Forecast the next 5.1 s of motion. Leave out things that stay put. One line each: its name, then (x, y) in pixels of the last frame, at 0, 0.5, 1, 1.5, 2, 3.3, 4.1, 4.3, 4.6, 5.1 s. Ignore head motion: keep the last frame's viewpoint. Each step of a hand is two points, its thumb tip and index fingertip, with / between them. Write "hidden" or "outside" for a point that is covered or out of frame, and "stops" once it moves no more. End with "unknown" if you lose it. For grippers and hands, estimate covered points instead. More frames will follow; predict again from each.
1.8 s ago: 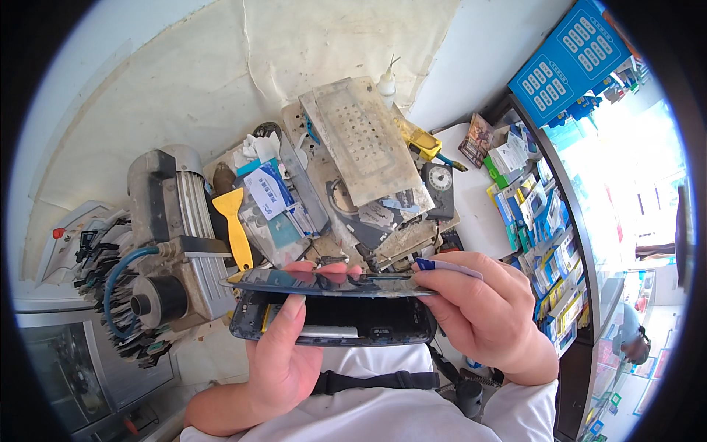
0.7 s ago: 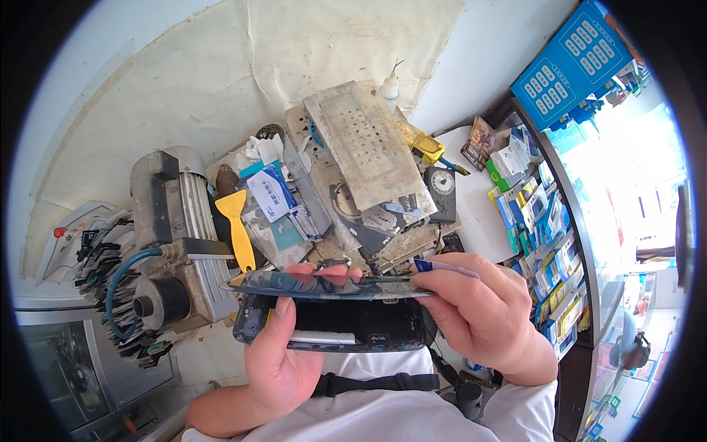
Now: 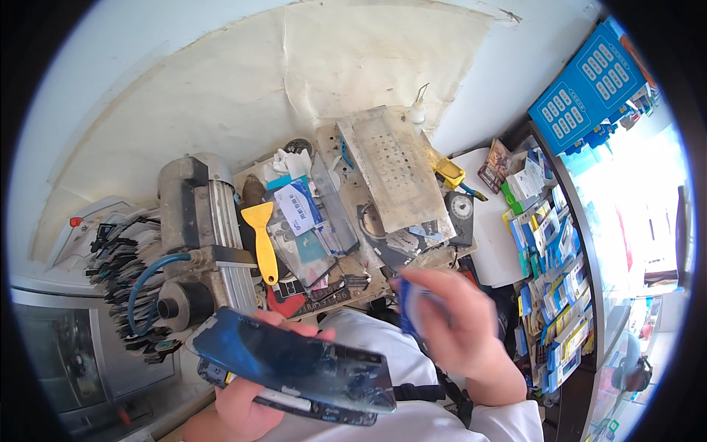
opened smartphone body: (287, 402) (279, 385) (300, 353) (307, 345) (303, 349) (309, 310) (313, 335) (314, 332) stops
phone back cover: (293, 359) (282, 343) (301, 310) (306, 306) (307, 316) (309, 272) (320, 294) stops
blue and white plastic pry card: (409, 307) (293, 209) (301, 227) stops
needle-tip squeeze bottle: (416, 116) (416, 116) (416, 116) (416, 116) (416, 116) (429, 331) (383, 342) (382, 339) (379, 340) (385, 341)
perforated beige rubber mat: (392, 168) (392, 168) (435, 171) (465, 179) (385, 153) (392, 168) stops
left hand: (251, 364)/(280, 310) (236, 349)/(270, 306) (257, 319)/(287, 278) (268, 313)/(288, 277) (269, 324)/(290, 289) (277, 289)/(289, 251) (314, 312)/(293, 262) (302, 307)/(294, 262) (272, 301)/(300, 257) (272, 303)/(302, 260)
right hand: (413, 304)/(404, 265) (312, 252)/(288, 211) (449, 164)/(440, 127) (471, 170)/(465, 152) (411, 214)/(392, 186) (426, 351)/(437, 294) (387, 356)/(392, 313) (387, 353)/(390, 312) (385, 355)/(386, 314) (393, 350)/(394, 313)

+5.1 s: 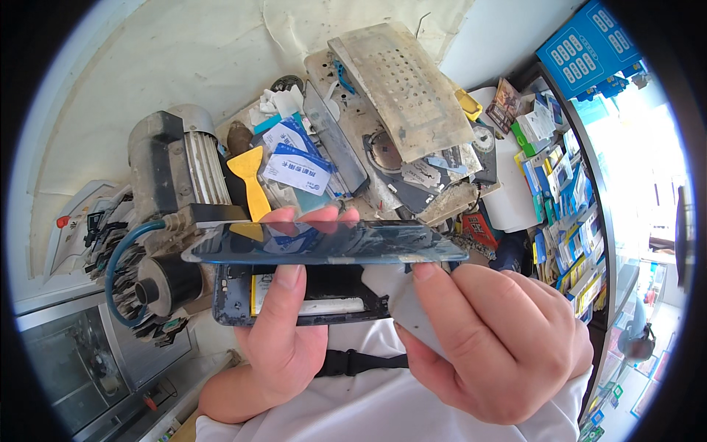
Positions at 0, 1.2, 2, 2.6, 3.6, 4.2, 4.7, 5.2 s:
opened smartphone body: (320, 295) (320, 296) (314, 286) (305, 286) (314, 282) (369, 271) (362, 275) (363, 285)
phone back cover: (325, 243) (322, 245) (312, 236) (300, 236) (303, 226) (378, 218) (383, 209) (399, 193)
needle-tip squeeze bottle: (418, 307) (461, 311) (487, 301) (507, 307) (422, 37) stops
left hand: (263, 267)/(298, 206) (262, 267)/(296, 207) (253, 256)/(284, 199) (243, 256)/(270, 202) (246, 242)/(291, 211) (359, 249)/(343, 188) (367, 278)/(351, 205) (370, 291)/(360, 231)
right hand: (426, 316)/(430, 269) (460, 323)/(468, 269) (483, 307)/(495, 260) (497, 328)/(512, 269) (439, 55)/(436, 25) (450, 242)/(423, 204) (448, 241)/(432, 211) (461, 238)/(454, 207)

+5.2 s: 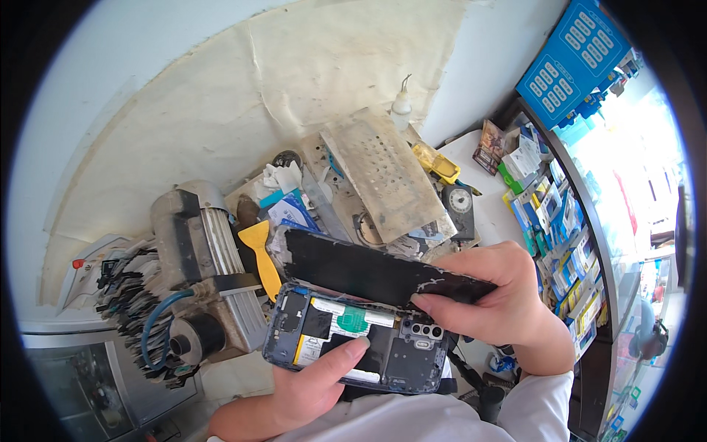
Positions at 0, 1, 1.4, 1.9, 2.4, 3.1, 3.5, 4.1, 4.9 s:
opened smartphone body: (356, 340) (349, 338) (351, 345) (359, 352) (359, 354) (358, 360) (356, 367) (354, 367) (349, 363)
phone back cover: (378, 273) (383, 277) (392, 278) (396, 283) (402, 287) (411, 301) (416, 320) (419, 307) (415, 302)
left hand: (361, 344)/(352, 298) (334, 336)/(351, 285) (346, 343)/(345, 297) (351, 343)/(361, 307) (360, 353)/(357, 298) (363, 356)/(367, 321) (367, 362)/(373, 330) (363, 364)/(369, 336) (353, 360)/(352, 319)
right hand: (427, 303)/(420, 280) (419, 314)/(422, 291) (421, 328)/(423, 306) (428, 331)/(430, 317) (434, 337)/(435, 319) (442, 338)/(449, 313) (456, 342)/(452, 320) (457, 333)/(457, 310) (449, 338)/(450, 322)

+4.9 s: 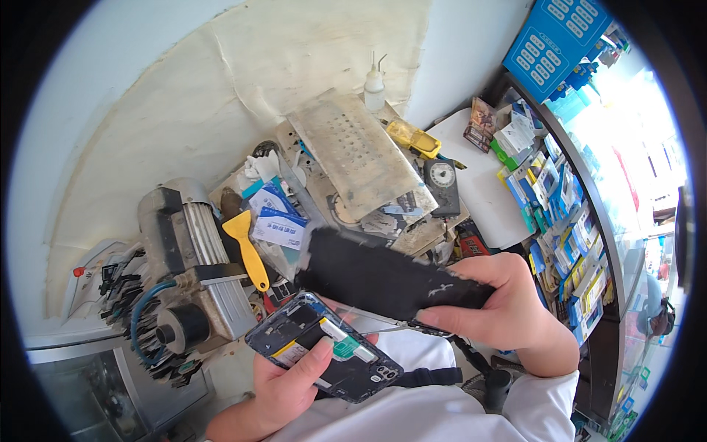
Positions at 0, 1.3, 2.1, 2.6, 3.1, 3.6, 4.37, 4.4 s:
phone back cover: (391, 281) (345, 279) (348, 283) (356, 280) (351, 281) (357, 278) (344, 264) (347, 264)
left hand: (327, 344)/(328, 301) (330, 341)/(330, 300) (348, 355)/(346, 301) (348, 358)/(348, 309) (338, 350)/(339, 300) (336, 342)/(342, 308) (318, 339)/(334, 298) (318, 339)/(331, 296)
right hand: (430, 319)/(431, 301) (372, 325)/(393, 320) (400, 305)/(418, 321) (403, 311)/(419, 319) (376, 338)/(391, 321) (370, 314)/(360, 310) (376, 290)/(380, 282) (373, 291)/(378, 283)

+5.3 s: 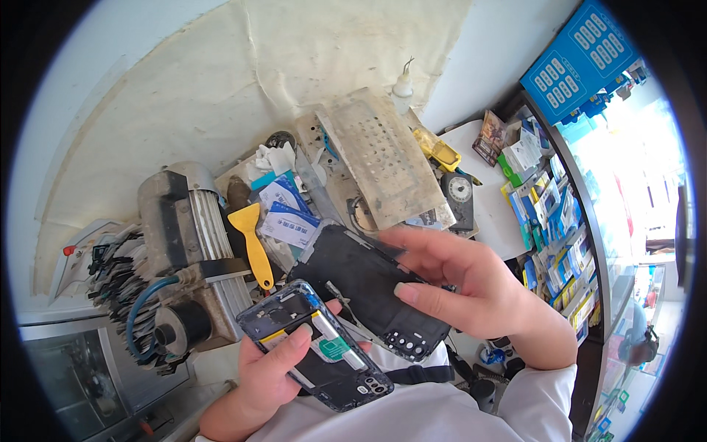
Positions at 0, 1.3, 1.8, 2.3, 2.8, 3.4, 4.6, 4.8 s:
opened smartphone body: (314, 347) (314, 356) (305, 369) (310, 376) (291, 371) (283, 364) (296, 395) (303, 394)
phone back cover: (371, 291) (347, 292) (334, 301) (343, 313) (327, 308) (314, 293) (308, 333) (311, 330)
left hand: (300, 334)/(314, 290) (297, 345)/(308, 300) (281, 358)/(295, 312) (308, 368)/(321, 325) (275, 361)/(286, 315) (248, 356)/(262, 305) (303, 401)/(299, 351) (311, 400)/(294, 347)
right hand: (404, 289)/(385, 244) (436, 310)/(448, 297) (407, 336)/(416, 299) (424, 332)/(433, 325) (481, 277)/(486, 272) (402, 357)/(400, 347) (401, 311)/(408, 303) (403, 304)/(408, 300)

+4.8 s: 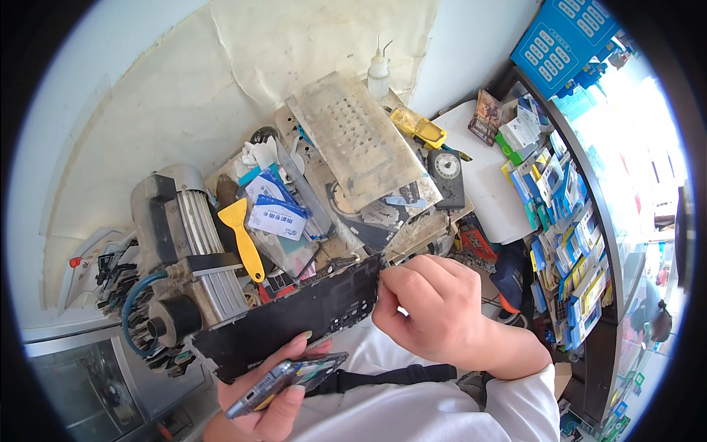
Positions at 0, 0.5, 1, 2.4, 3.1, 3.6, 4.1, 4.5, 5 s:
opened smartphone body: (286, 383) (266, 373) (262, 370) (293, 379) (288, 371) (303, 377) (297, 376) (295, 376) (297, 381)
phone back cover: (293, 318) (266, 303) (262, 303) (282, 319) (270, 311) (287, 323) (286, 311) (286, 307) (300, 292)
left hand: (294, 390)/(277, 336) (242, 381)/(228, 329) (237, 378)/(222, 326) (288, 392)/(272, 331) (275, 383)/(255, 325) (300, 391)/(278, 335) (284, 384)/(273, 329) (278, 385)/(264, 332) (272, 393)/(273, 346)
right hand: (388, 288)/(390, 282) (390, 306)/(384, 281) (404, 275)/(400, 256) (365, 268)/(371, 255) (363, 258)/(368, 243) (370, 269)/(372, 253) (384, 260)/(376, 237) (413, 231)/(408, 219) (383, 266)/(383, 252)

